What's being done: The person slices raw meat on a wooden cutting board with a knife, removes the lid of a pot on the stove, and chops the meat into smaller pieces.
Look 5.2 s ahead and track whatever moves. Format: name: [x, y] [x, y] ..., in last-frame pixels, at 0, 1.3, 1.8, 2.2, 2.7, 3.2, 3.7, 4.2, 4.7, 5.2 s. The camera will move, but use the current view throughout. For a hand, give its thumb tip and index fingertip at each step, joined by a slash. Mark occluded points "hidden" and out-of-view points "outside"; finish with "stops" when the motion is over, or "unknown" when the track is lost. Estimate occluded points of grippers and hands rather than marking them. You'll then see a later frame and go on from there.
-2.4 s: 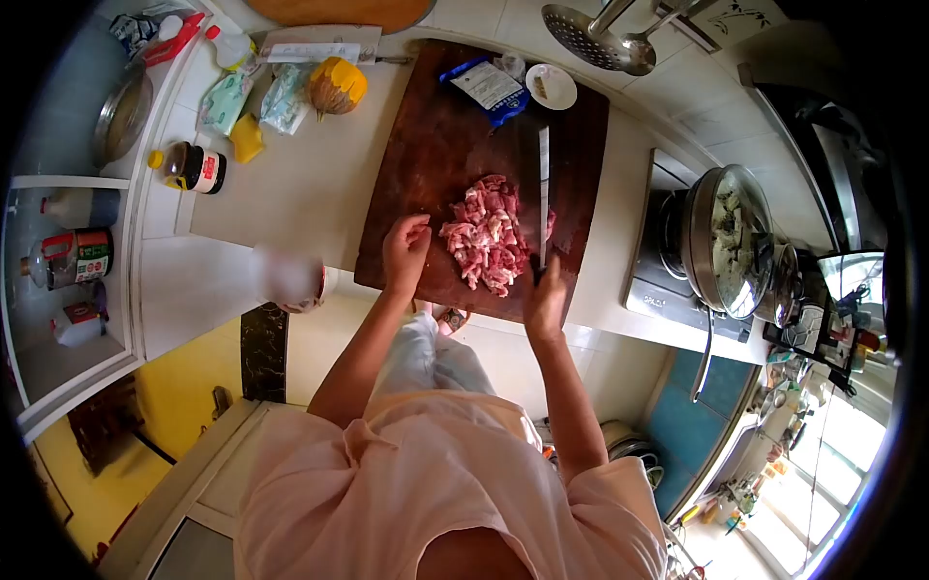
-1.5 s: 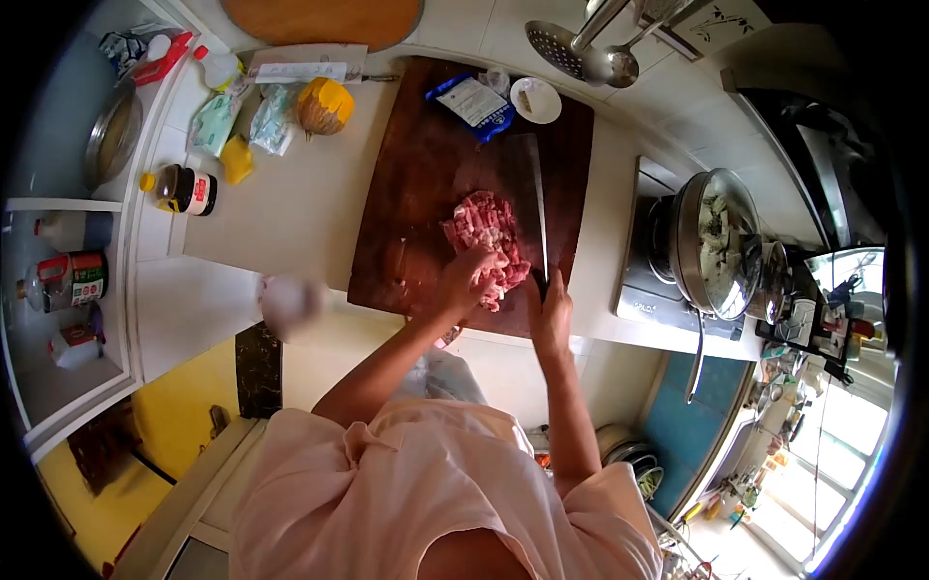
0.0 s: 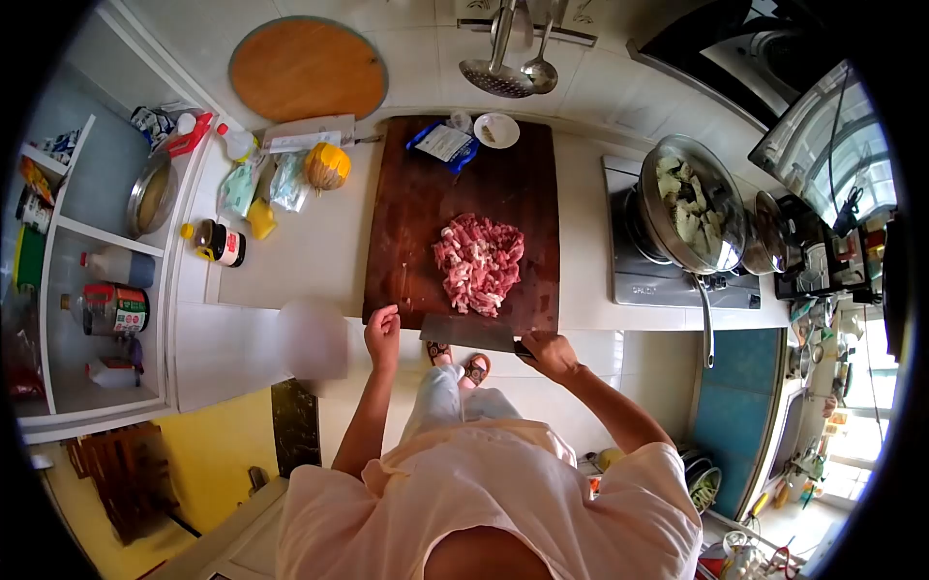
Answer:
meat cleaver with dark handle: [473, 333] [519, 207] [505, 220] [512, 241] [483, 241] [490, 209] [499, 252] [542, 266] [498, 252] [494, 214]
pile of raw meat pieces: [479, 262] [479, 262] [479, 262] [479, 262] [483, 257] [482, 256] [482, 256] [482, 256] [467, 251] [458, 247]
left hand: [396, 315]/[394, 307] [398, 283]/[393, 268] [405, 308]/[404, 308] [436, 266]/[438, 261] [442, 265]/[446, 242] [438, 271]/[444, 248] [438, 273]/[446, 249] [438, 269]/[444, 249] [458, 257]/[470, 245] [415, 273]/[417, 264]
right hand: [523, 355]/[525, 341] [508, 269]/[520, 270] [483, 279]/[498, 283] [485, 285]/[499, 291] [476, 284]/[494, 280] [474, 270]/[486, 273] [493, 297]/[499, 300] [543, 297]/[539, 314] [496, 300]/[505, 298] [477, 280]/[489, 282]

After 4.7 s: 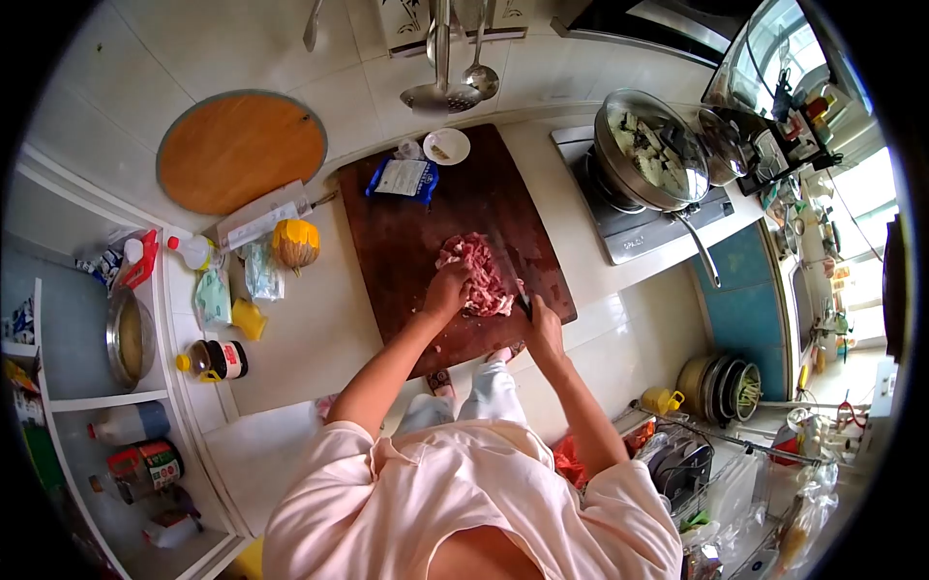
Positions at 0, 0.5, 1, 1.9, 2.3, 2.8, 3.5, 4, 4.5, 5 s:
meat cleaver with dark handle: [508, 267] [494, 233] [485, 259] [468, 267] [506, 238] [501, 250] [496, 229] [465, 234] [477, 237] [500, 238]
left hand: [466, 284]/[473, 269] [432, 315]/[430, 306] [439, 345]/[438, 344] [432, 285]/[430, 280] [442, 272]/[436, 266] [490, 255]/[474, 241] [488, 236]/[482, 229] [487, 244]/[480, 237] stops
right hand: [524, 312]/[531, 306] [503, 302]/[514, 299] [489, 311]/[504, 297] [493, 312]/[503, 304] [534, 275]/[541, 264] [534, 277]/[533, 264] [535, 250]/[535, 239] [510, 246]/[511, 239] [517, 254]/[515, 245] [538, 254]/[539, 242]

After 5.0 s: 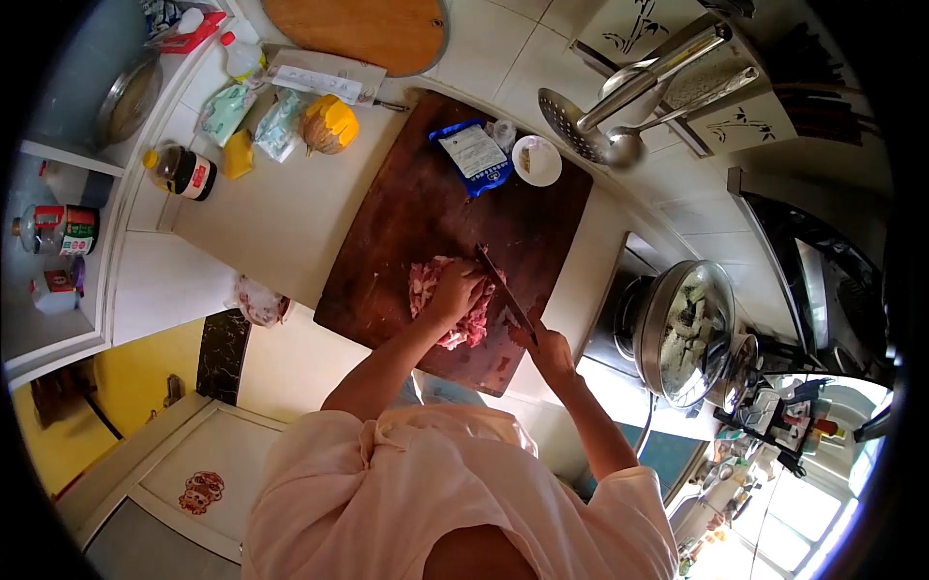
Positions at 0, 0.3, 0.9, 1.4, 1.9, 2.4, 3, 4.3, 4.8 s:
meat cleaver with dark handle: [504, 287] [476, 247] [487, 273] [506, 275] [499, 290] [470, 241] [464, 233] [495, 282] [490, 287]
left hand: [484, 286]/[485, 273] [482, 289]/[483, 278] [483, 290]/[486, 275] [488, 302]/[486, 281] [490, 295]/[484, 281] [483, 299]/[481, 288] [465, 267]/[470, 260] [474, 288]/[475, 279] [479, 292]/[475, 280]
right hand: [520, 333]/[530, 322] [491, 291]/[501, 278] [500, 315]/[509, 303] [519, 322]/[527, 316] [519, 335]/[527, 332] [491, 282]/[495, 278] [482, 279]/[487, 273] [515, 329]/[519, 322] [513, 327]/[519, 317]

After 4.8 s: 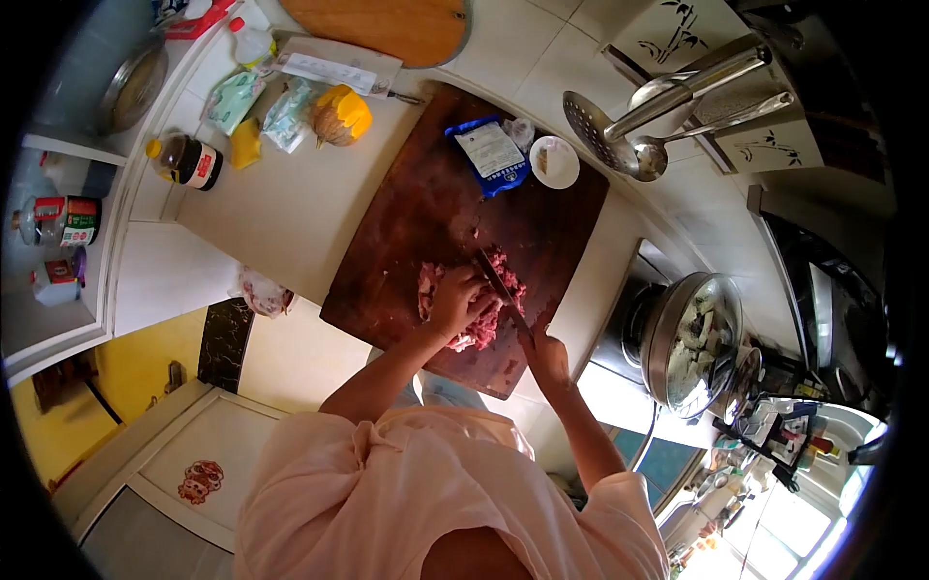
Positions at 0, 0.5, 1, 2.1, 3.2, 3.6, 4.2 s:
meat cleaver with dark handle: [502, 291] [475, 248] [508, 302] [523, 317] [496, 264] [496, 289] [509, 297]
left hand: [492, 296]/[488, 284] [488, 293]/[485, 285] [486, 296]/[485, 287] [502, 312]/[502, 304] [497, 312]/[499, 304] [482, 291]/[479, 277] [492, 311]/[490, 288]
right hand: [524, 333]/[530, 322] [495, 290]/[502, 291] [529, 349]/[537, 333] [536, 363]/[538, 361] [504, 310]/[509, 308] [518, 327]/[524, 322] [524, 334]/[531, 329]

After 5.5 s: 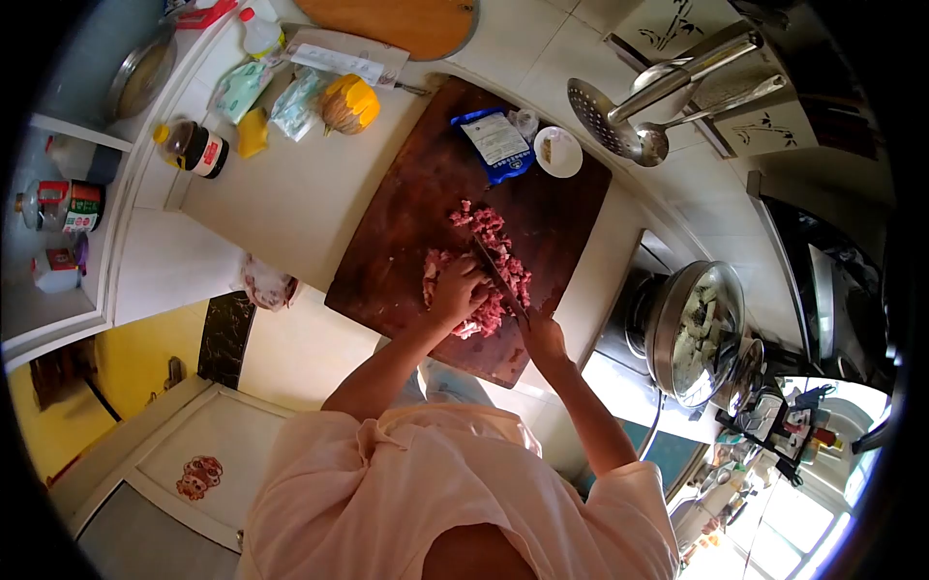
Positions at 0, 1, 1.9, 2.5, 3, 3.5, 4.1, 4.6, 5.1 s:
meat cleaver with dark handle: [499, 278] [485, 220] [498, 253] [504, 270] [473, 223] [494, 263] [498, 263] [461, 223] [472, 239]
left hand: [489, 286]/[486, 275] [482, 253]/[479, 238] [478, 251]/[479, 242] [470, 259]/[474, 249] [472, 256]/[477, 251] [466, 256]/[470, 246] [468, 259]/[470, 247] stops
right hand: [520, 317]/[525, 316] [497, 263]/[503, 266] [519, 293]/[527, 292] [522, 304]/[529, 304] [494, 263]/[501, 261] [519, 302]/[524, 299] [521, 296]/[528, 299] [488, 264]/[496, 264] [498, 279]/[508, 279]

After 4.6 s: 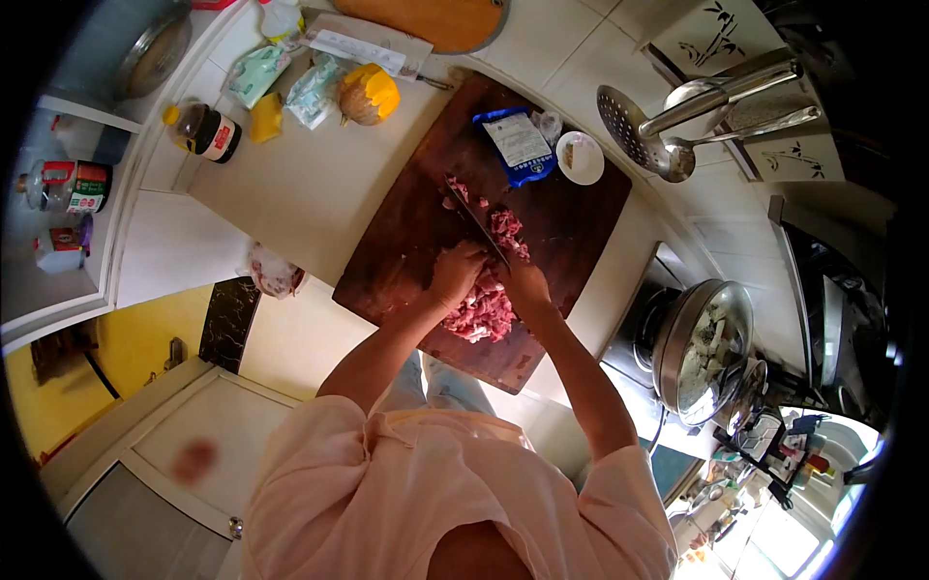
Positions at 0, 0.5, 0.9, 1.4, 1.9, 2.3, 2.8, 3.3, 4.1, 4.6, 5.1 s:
meat cleaver with dark handle: [478, 225] [488, 242] [516, 254] [496, 227] [502, 247] [501, 248] [506, 251] [501, 262] [503, 250] [499, 240] [498, 244]
left hand: [483, 263]/[488, 255] [478, 264]/[483, 256] [478, 263]/[480, 256] [487, 248]/[490, 241] [484, 249]/[488, 243] [482, 250]/[485, 245] [451, 207]/[451, 204] [457, 218]/[456, 208] [486, 252]/[489, 244] [483, 253]/[487, 243] [489, 258]/[487, 249]
right hand: [503, 269]/[511, 268] [511, 285]/[522, 285] [533, 288]/[539, 288] [513, 267]/[523, 273] [522, 287]/[531, 290] [521, 291]/[528, 290] [529, 289]/[535, 294] [526, 298]/[534, 301] [527, 289]/[536, 293] [521, 281]/[529, 283] [519, 285]/[527, 285]

